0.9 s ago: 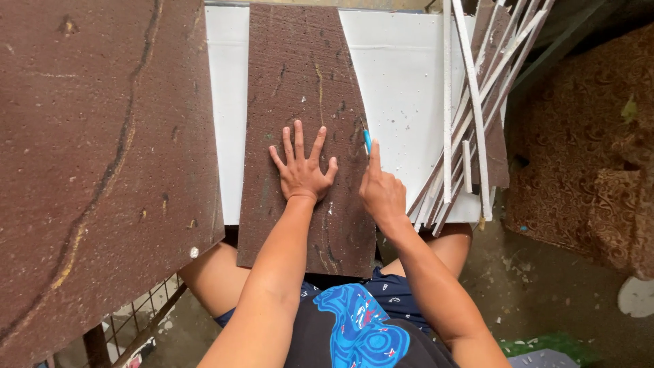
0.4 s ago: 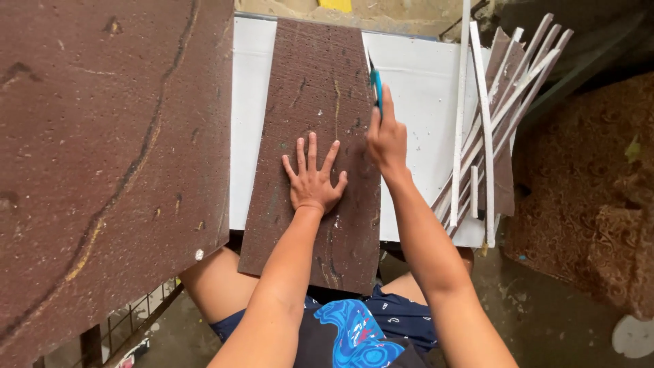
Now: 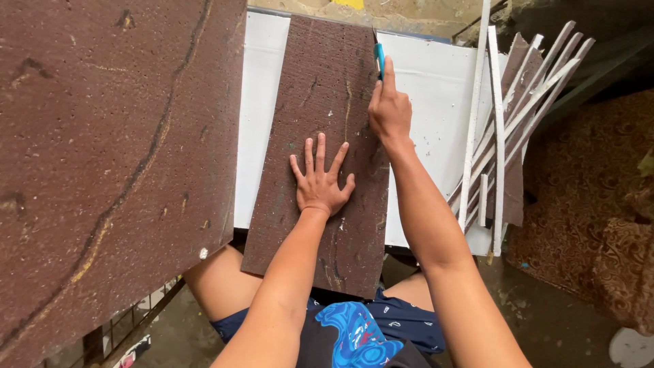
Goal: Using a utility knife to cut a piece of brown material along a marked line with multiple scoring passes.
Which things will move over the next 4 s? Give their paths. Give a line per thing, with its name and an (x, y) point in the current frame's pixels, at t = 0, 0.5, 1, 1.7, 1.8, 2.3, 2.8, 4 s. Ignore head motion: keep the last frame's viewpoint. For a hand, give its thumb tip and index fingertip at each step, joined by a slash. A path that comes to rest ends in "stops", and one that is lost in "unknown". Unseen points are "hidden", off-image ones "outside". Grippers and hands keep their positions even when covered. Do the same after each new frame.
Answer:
blue utility knife: (379, 55) (376, 56) (374, 54) (378, 80) (379, 84) (383, 109) (387, 139) (392, 137)
narrow brown foam panel: (323, 153) (322, 154) (322, 156) (323, 152) (323, 153) (324, 151) (327, 148) (330, 142)
left hand: (352, 176)/(345, 142) (351, 176)/(345, 142) (351, 176)/(345, 142) (351, 176)/(346, 143) (351, 177)/(346, 144) (352, 178)/(347, 144) (352, 177)/(348, 144) (354, 153)/(355, 118)
right hand: (379, 83)/(388, 56) (376, 85)/(385, 56) (377, 82)/(384, 52) (383, 108)/(386, 83) (383, 113)/(386, 88) (384, 139)/(389, 112) (386, 170)/(392, 142) (393, 162)/(398, 136)

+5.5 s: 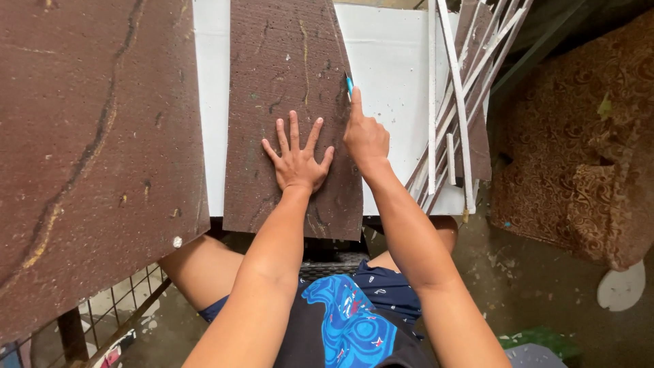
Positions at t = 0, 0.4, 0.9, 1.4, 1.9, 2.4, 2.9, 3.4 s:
blue utility knife: (349, 87) (350, 87) (350, 90) (350, 93) (352, 94) (352, 99) (354, 107) (355, 113)
right hand: (354, 122)/(357, 89) (355, 123)/(357, 89) (355, 124)/(357, 92) (356, 127)/(357, 95) (357, 127)/(359, 97) (358, 133)/(360, 103) (357, 139)/(360, 110) (357, 145)/(362, 117)

